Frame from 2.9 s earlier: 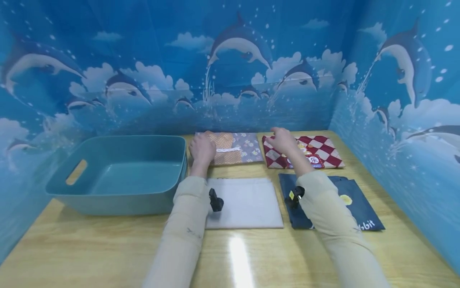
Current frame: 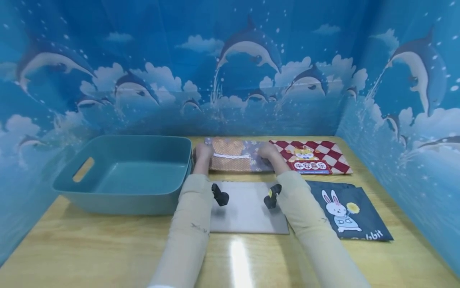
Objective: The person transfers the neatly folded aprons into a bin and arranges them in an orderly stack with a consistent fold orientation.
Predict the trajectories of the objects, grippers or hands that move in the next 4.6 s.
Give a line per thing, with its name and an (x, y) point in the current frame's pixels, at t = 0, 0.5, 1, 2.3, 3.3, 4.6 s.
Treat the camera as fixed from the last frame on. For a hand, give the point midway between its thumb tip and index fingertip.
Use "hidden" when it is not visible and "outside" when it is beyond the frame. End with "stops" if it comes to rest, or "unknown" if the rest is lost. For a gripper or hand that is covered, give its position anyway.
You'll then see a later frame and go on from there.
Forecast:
purple floral and orange folded apron: (238, 155) (238, 155) (239, 154) (252, 149) (266, 144) (248, 133)
left hand: (207, 146) (207, 147) (207, 147) (214, 146) (226, 136) (205, 123)
right hand: (260, 153) (263, 150) (266, 149) (279, 146) (295, 139) (282, 125)

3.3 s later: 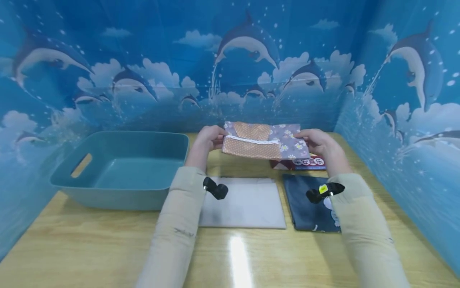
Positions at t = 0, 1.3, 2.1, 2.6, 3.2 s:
purple floral and orange folded apron: (264, 141) (246, 130) (225, 136) (214, 136) (199, 138)
left hand: (225, 132) (203, 119) (182, 124) (170, 126) (158, 127)
right hand: (293, 135) (280, 121) (262, 129) (255, 129) (241, 129)

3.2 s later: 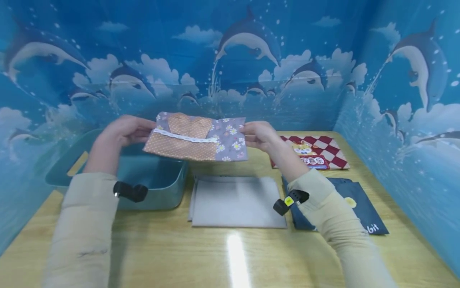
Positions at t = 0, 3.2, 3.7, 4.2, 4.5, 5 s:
purple floral and orange folded apron: (199, 137) (120, 150) (117, 155) (135, 173) stops
right hand: (241, 127) (169, 140) (167, 143) (173, 140) (177, 138) (178, 135)

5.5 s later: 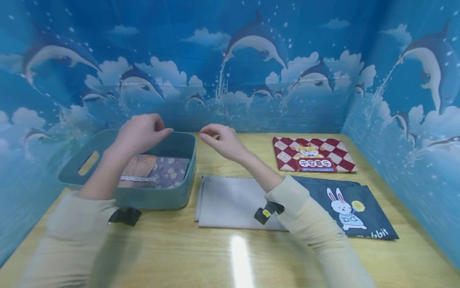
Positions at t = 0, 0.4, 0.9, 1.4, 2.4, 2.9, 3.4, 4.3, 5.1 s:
left hand: (166, 134) (196, 138) (220, 144) (235, 156) (228, 180) (217, 191) (212, 193) (212, 186) (208, 186)
right hand: (199, 135) (214, 136) (234, 139) (252, 148) (272, 174) (278, 187) (277, 192) (278, 190) (281, 190)

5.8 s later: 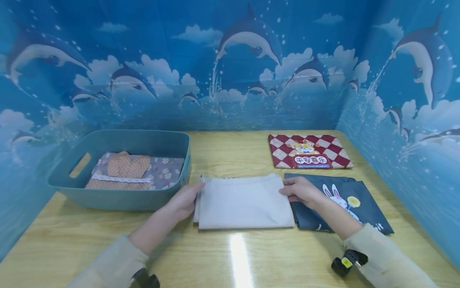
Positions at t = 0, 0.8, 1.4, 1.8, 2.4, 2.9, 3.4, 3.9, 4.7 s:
white folded apron: (244, 202) (253, 198) (258, 196) (259, 194) (256, 182) (240, 176) (226, 173) (210, 164) (190, 157)
left hand: (202, 186) (210, 186) (212, 186) (213, 185) (207, 171) (192, 163) (177, 156) (161, 148) (143, 138)
right hand: (280, 186) (288, 185) (293, 179) (295, 175) (296, 164) (286, 160) (274, 158) (259, 150) (239, 143)

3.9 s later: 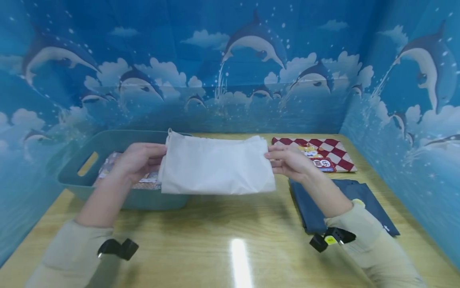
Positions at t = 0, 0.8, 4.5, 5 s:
white folded apron: (216, 165) (195, 156) (127, 156) (143, 173)
left hand: (168, 148) (151, 138) unknown
right hand: (264, 152) (244, 145) (177, 148) (179, 144)

